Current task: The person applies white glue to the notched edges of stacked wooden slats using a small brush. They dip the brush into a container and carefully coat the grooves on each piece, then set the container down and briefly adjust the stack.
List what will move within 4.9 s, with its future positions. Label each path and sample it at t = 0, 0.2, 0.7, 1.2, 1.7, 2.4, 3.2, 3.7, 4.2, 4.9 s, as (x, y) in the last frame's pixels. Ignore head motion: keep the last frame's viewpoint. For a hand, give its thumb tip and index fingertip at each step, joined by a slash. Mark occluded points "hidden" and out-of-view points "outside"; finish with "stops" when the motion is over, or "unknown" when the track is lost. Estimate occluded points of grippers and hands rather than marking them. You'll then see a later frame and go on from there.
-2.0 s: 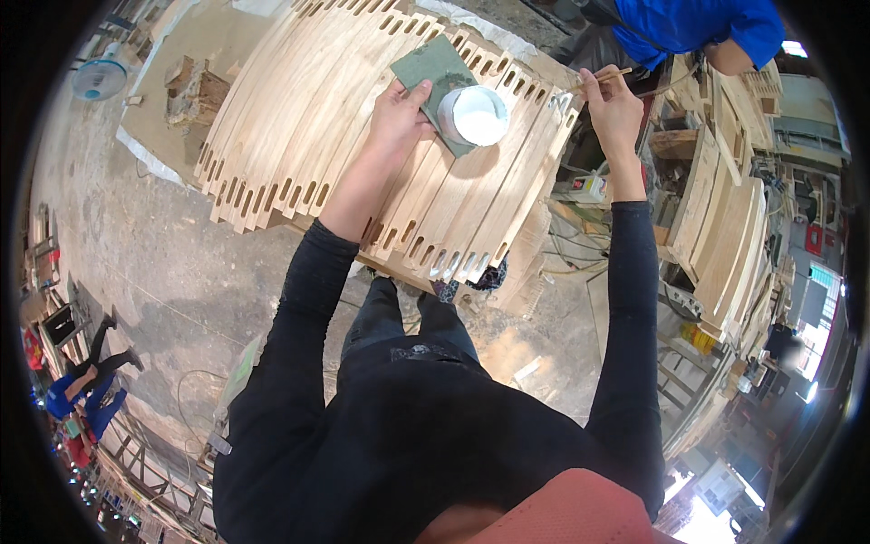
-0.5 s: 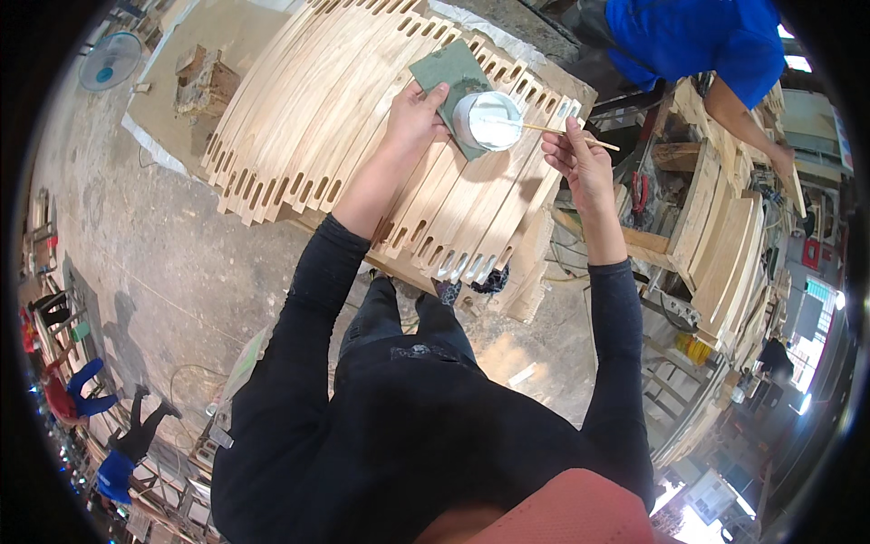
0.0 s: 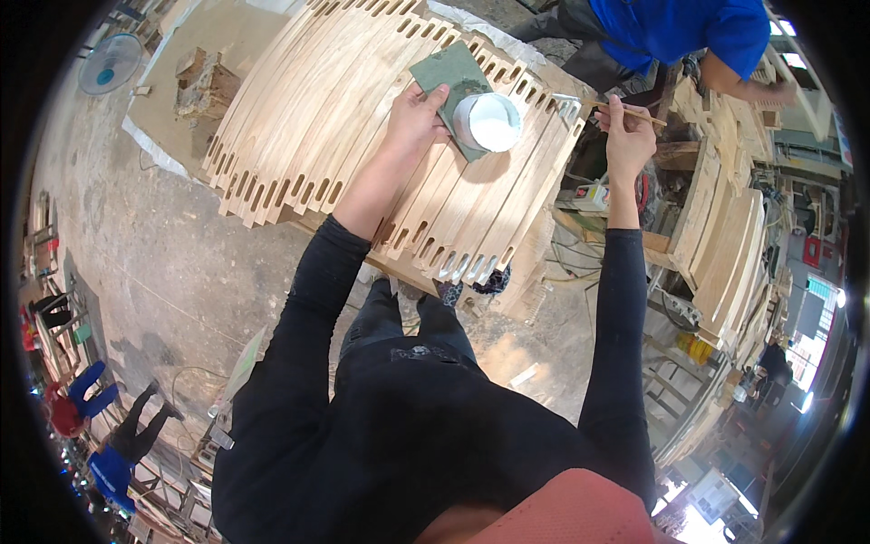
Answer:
thin wooden glue brush: (612, 109) (610, 108) (593, 93) (587, 86) (573, 123) (558, 132) (599, 99) (598, 98) (580, 84) (581, 72)
right hand: (616, 99)/(615, 107) (611, 99)/(614, 108) (583, 85)/(592, 94) (579, 79)/(587, 85) (573, 115)/(573, 117) (571, 125)/(562, 132) (601, 87)/(602, 98) (599, 86)/(601, 99) (572, 76)/(580, 87) (585, 56)/(584, 64)

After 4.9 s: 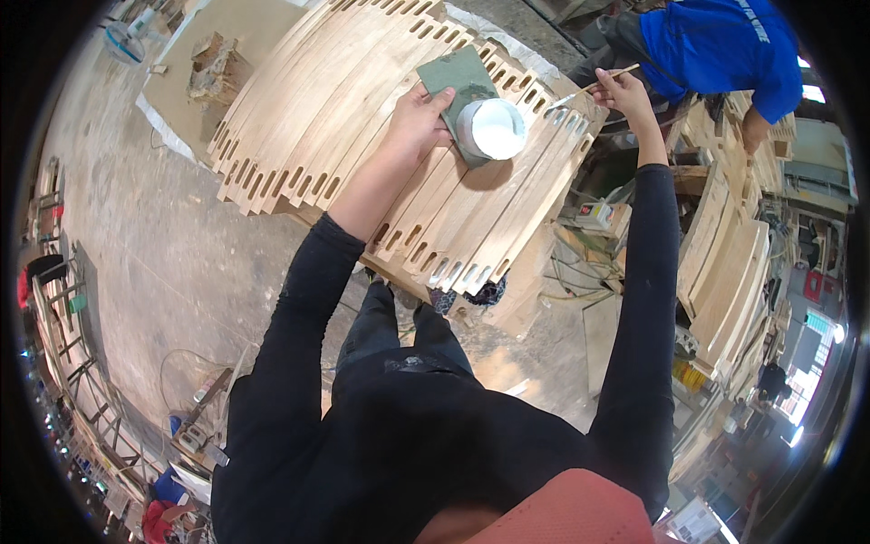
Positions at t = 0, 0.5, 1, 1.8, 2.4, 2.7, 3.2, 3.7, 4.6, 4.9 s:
thin wooden glue brush: (593, 86) (578, 83) (605, 90) (562, 150) (590, 134) (602, 113) (587, 104) (576, 84) (588, 120) (577, 151)
right hand: (597, 69)/(596, 77) (583, 69)/(574, 78) (617, 85)/(609, 81) (572, 141)/(568, 143) (605, 130)/(596, 134) (608, 102)/(608, 113) (593, 95)/(596, 108) (574, 76)/(585, 88) (609, 111)/(609, 117) (596, 142)/(594, 149)

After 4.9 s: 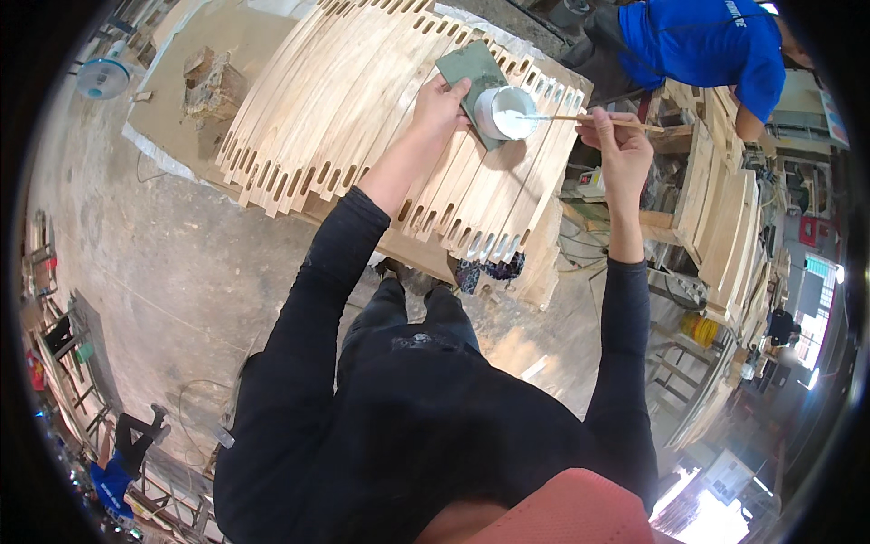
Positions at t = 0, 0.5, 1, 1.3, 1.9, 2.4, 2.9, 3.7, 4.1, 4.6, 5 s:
white glue cup on green board: (495, 105) (479, 97) (369, 100) stops
thin wooden glue brush: (590, 120) (586, 104) (457, 90) (439, 90) stops
bundle of slotted wooden slats: (530, 177) (530, 177) (530, 177) (530, 177) (530, 177) (530, 170) (539, 178) (539, 186) (575, 196) (733, 239) (723, 232)
left hand: (469, 79)/(469, 78) (444, 73)/(445, 72) (334, 81)/(338, 82) (338, 80)/(337, 100) (279, 107)/(283, 130) (328, 137)/(332, 158) (495, 188)/(489, 167) (488, 184)/(502, 162) (485, 180)/(503, 161) (485, 182)/(505, 163) (480, 177)/(502, 160)
right hand: (600, 112)/(598, 118) (607, 97)/(593, 97) (462, 78)/(449, 88) (444, 76)/(435, 88) (552, 96)/(550, 104) (507, 149)/(559, 142) (526, 154)/(544, 146) (504, 155)/(569, 150) (560, 171)/(579, 170) (730, 220)/(749, 221) (720, 221)/(722, 228)

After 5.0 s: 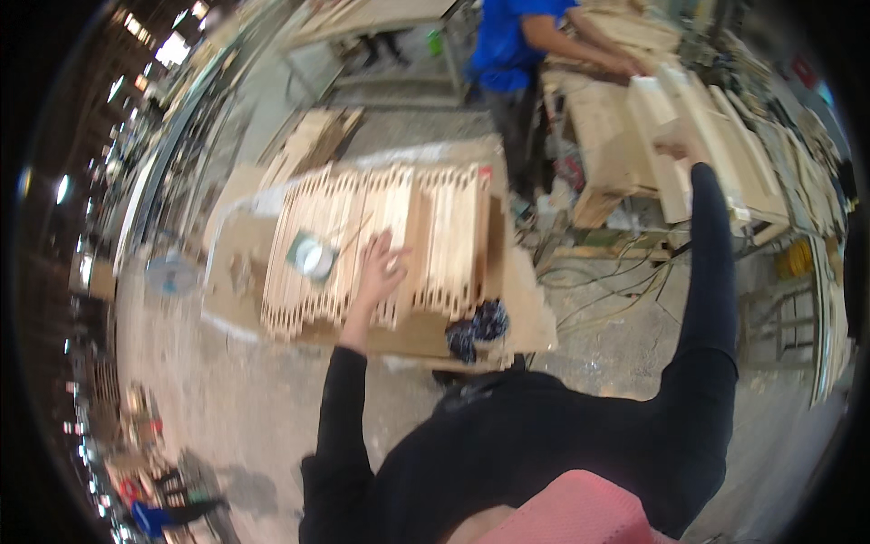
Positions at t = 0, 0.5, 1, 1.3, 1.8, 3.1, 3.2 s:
white glue cup on green board: (313, 257) (313, 257) (313, 257) (313, 257) (318, 257) (341, 317) (342, 319)
thin wooden glue brush: (355, 235) (355, 235) (349, 224) (367, 209) (431, 212) (382, 287) (382, 288)
left hand: (404, 269)/(410, 249) (400, 271)/(398, 250) (315, 337)/(314, 326) (292, 264)/(286, 252) (304, 261)/(287, 257) (318, 316)/(326, 316) (320, 318)/(328, 318)
right hand: (652, 140)/(663, 144) (496, 166)/(494, 141) (357, 213)/(356, 231) (371, 201)/(365, 210) (460, 212)/(451, 213) (374, 290)/(381, 287) (374, 293)/(381, 289)

